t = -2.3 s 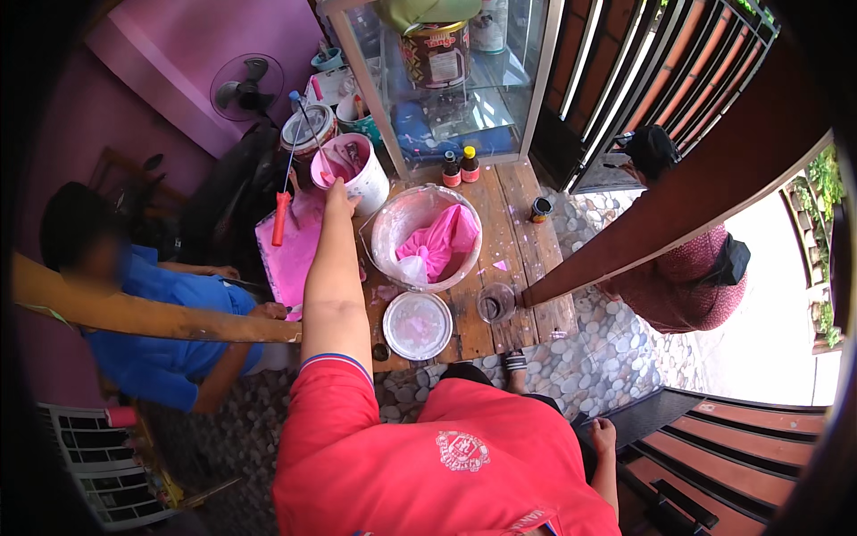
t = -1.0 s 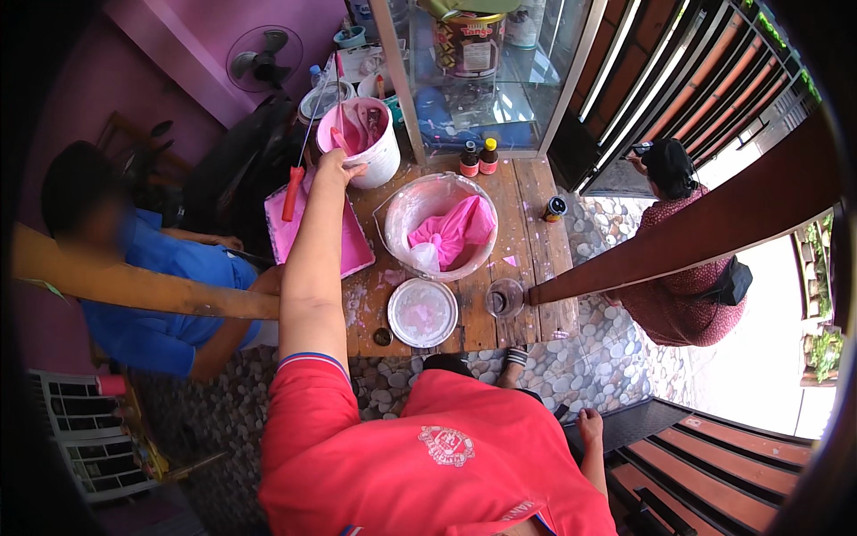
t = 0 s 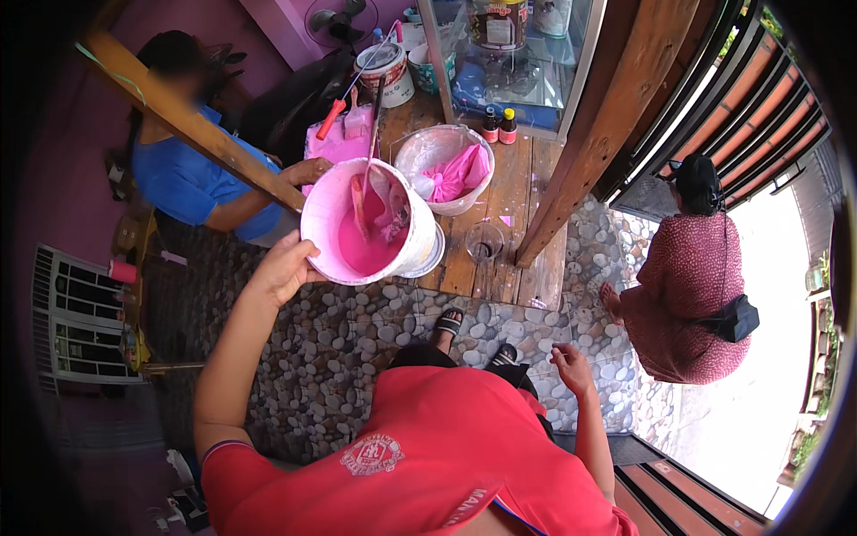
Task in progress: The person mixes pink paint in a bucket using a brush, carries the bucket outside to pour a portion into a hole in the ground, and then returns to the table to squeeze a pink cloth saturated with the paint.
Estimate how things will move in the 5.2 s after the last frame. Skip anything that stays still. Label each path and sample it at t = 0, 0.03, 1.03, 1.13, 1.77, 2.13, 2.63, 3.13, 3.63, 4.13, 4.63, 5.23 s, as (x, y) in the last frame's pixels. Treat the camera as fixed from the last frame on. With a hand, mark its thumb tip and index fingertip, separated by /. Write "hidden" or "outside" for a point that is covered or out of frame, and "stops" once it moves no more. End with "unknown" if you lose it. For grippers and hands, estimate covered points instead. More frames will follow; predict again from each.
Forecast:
white paint bucket with blue lettering: (367, 222) (370, 237) (439, 317) (436, 315) (418, 312) (427, 307) (445, 289) (466, 279) (476, 273) (479, 271) (476, 262) (476, 263)
paintbrush with red-tipped handle: (359, 208) (359, 208) (359, 208) (359, 208) (359, 208) (359, 208) (359, 208) (359, 208) (359, 208) (394, 223) (425, 238) (408, 236)
clear plastic cup: (485, 243) (485, 243) (485, 243) (485, 243) (485, 243) (490, 228) (495, 221) (484, 213) stops
left hand: (317, 249)/(328, 231) (319, 264)/(329, 246) (403, 329)/(409, 312) (402, 328)/(407, 311) (388, 332)/(390, 315) (395, 328)/(397, 311) (410, 307)/(413, 291) (433, 294)/(435, 279) (448, 290)/(447, 279) (449, 290)/(450, 276) (444, 273)/(448, 261) (446, 270)/(446, 255)
right hand: (554, 350)/(554, 348) (551, 348)/(550, 346) (486, 311)/(487, 295) (492, 293)/(508, 275) (476, 257)/(501, 212) (483, 237)/(514, 196) (491, 236)/(523, 196) (506, 260)/(517, 242) (464, 265)/(474, 265) (461, 248)/(475, 261) (458, 250)/(473, 262) (451, 248)/(469, 244)

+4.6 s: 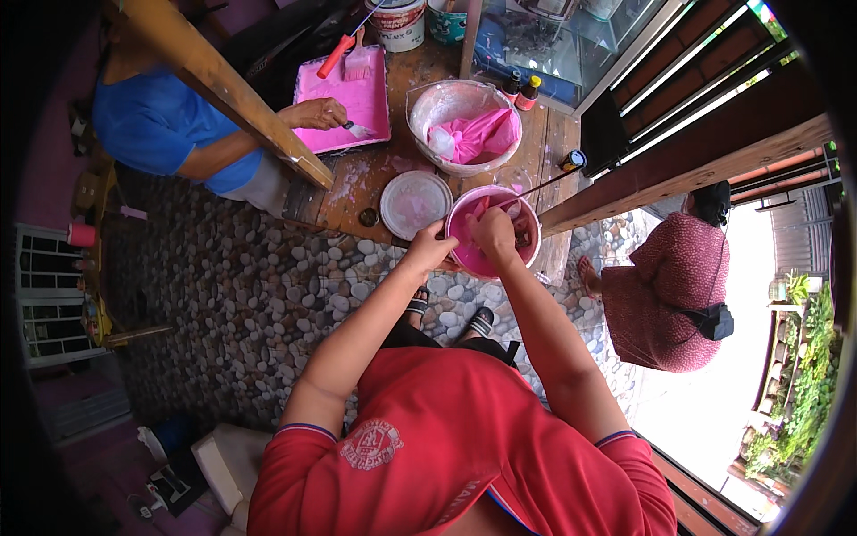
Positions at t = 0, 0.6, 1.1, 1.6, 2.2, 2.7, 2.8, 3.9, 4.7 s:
long dark stirring stick: (530, 190) (530, 190) (530, 190) (530, 190) (530, 190) (530, 190) (539, 197) (546, 287) (545, 302)
paintbrush with red-tipped handle: (479, 212) (465, 209) (477, 222) (477, 232) (472, 241) (501, 244) (499, 243) (489, 242) (494, 250)
left hand: (457, 241)/(459, 227) (461, 238)/(456, 221) (460, 239)/(454, 219) (459, 238)/(452, 220) (461, 238)/(450, 202) (468, 231)/(467, 220) (460, 231)/(457, 220) (453, 231)/(446, 224) (454, 227)/(446, 223)
right hand: (466, 215)/(480, 229) (461, 213)/(480, 211) (506, 218)/(512, 214) (504, 221)/(508, 220) (491, 229)/(498, 222) (519, 206)/(529, 203) (524, 191)/(539, 191) (533, 288)/(534, 280) (525, 298)/(529, 292)

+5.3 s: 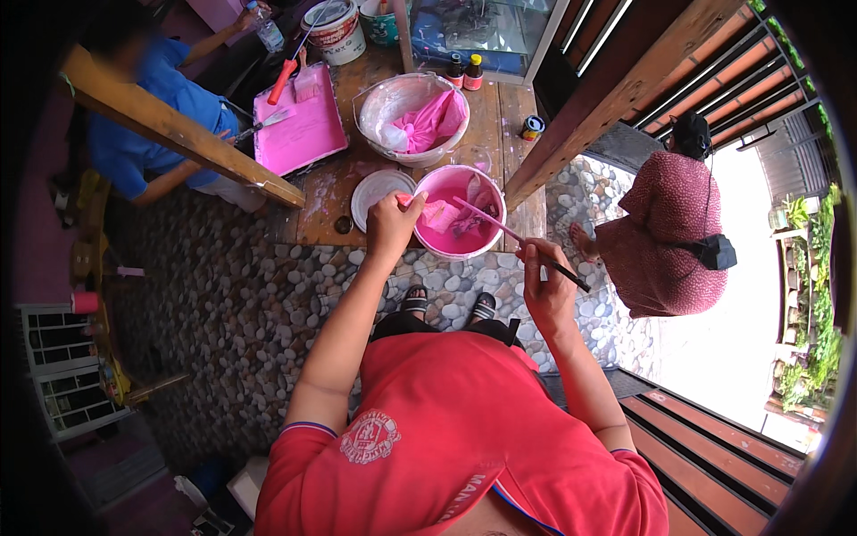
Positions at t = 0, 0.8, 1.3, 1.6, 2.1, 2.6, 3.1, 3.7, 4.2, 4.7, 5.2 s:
long dark stirring stick: (521, 240) (487, 263) (499, 256) (497, 263) (516, 265) (521, 249) (533, 250) (516, 239) (484, 232) (484, 247) (486, 249)
paintbrush with red-tipped handle: (428, 210) (424, 207) (422, 207) (422, 205) (422, 203) (443, 206) (438, 202) (443, 204) (435, 208) (433, 231) (433, 231)
left hand: (425, 195)/(411, 205) (408, 187)/(399, 205) (402, 186)/(394, 207) (402, 185)/(394, 205) (404, 184)/(393, 204) (449, 198)/(436, 208) (438, 189)/(423, 200) (452, 197)/(434, 202) (436, 200)/(427, 196) (428, 214)/(416, 215) (360, 292)/(360, 307)
right hand: (527, 250)/(531, 245) (492, 282)/(496, 274) (498, 273)/(502, 266) (497, 273)/(502, 268) (518, 273)/(521, 272) (527, 259)/(532, 257) (540, 257)/(544, 255) (521, 246)/(526, 244) (488, 240)/(486, 230) (494, 266)/(500, 242) (516, 284)/(526, 278)

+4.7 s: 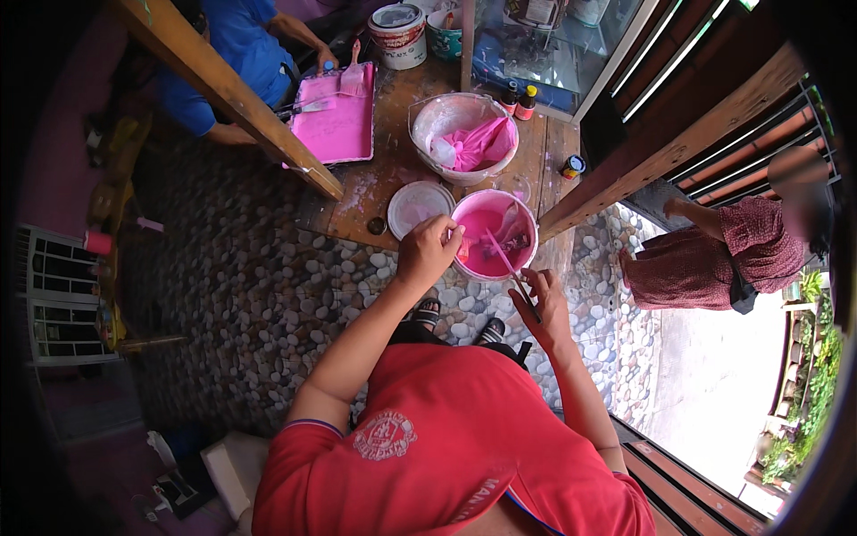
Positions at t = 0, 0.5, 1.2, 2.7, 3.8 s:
left hand: (464, 232)/(452, 231) (381, 294)/(377, 308) (352, 322)/(351, 332) (246, 259)/(251, 268) (361, 107)/(360, 70)
right hand: (516, 293)/(526, 272) (532, 315)/(542, 310) (483, 329)/(489, 329) (276, 230)/(279, 227) (282, 194)/(289, 198)

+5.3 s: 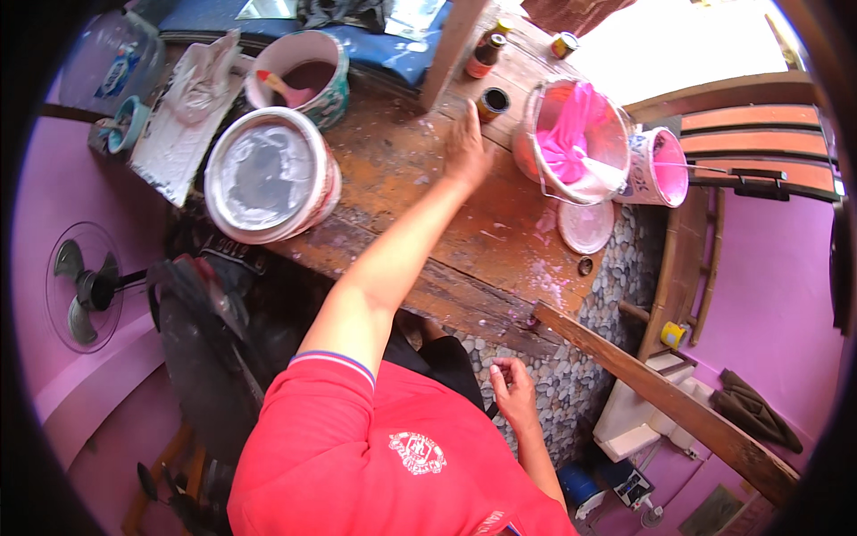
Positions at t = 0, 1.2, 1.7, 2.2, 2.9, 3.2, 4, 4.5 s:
grey paint-smeared metal lid: (265, 176) (362, 124) (433, 174) (426, 177) stops
white plastic bucket lid: (264, 181) (278, 166) (278, 165) (199, 124) (204, 144) (214, 155) (277, 181) (274, 186)
white paint bucket with red label: (284, 181) (284, 181) (284, 181) (284, 181) (283, 171) (300, 187) (416, 276) (455, 273)
left hand: (497, 148)/(470, 101) (229, 191)/(225, 181) (224, 180)/(219, 173) (158, 163)/(158, 162) (180, 183)/(179, 188) (188, 185)/(181, 189) (241, 208)/(237, 205) (344, 252)/(346, 221)
right hand: (492, 369)/(495, 364) (416, 142)/(425, 143) (465, 191)/(475, 193) (443, 187)/(454, 190) (322, 194)/(324, 204) (341, 217)/(345, 218) (450, 323)/(458, 304) (476, 319)/(475, 314)

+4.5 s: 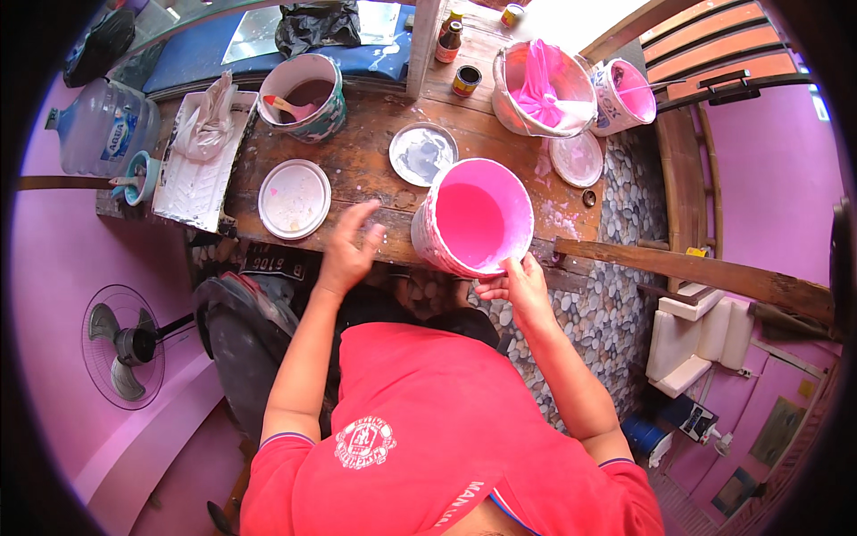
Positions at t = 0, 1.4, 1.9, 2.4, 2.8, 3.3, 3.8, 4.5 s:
long dark stirring stick: (656, 83) (649, 89) (663, 91) (654, 72) (706, 78) (552, 264) (512, 278) (526, 305)
white paint bucket with red label: (473, 218) (442, 211) (433, 216) (434, 212) (430, 219) (435, 229) (493, 246) (507, 265)
left hand: (375, 228)/(370, 203) (366, 247)/(378, 227) (370, 257)/(373, 240) (377, 250)/(377, 233) (379, 245)/(380, 224) (391, 232)/(392, 208) (430, 250)/(431, 215) (437, 261)/(440, 226)
right hand: (503, 255)/(501, 254) (668, 89)/(668, 95) (672, 77)/(677, 87) (664, 56)/(679, 65) (717, 65)/(733, 83) (589, 275)/(598, 260) (512, 289)/(516, 279) (519, 305)/(524, 297)

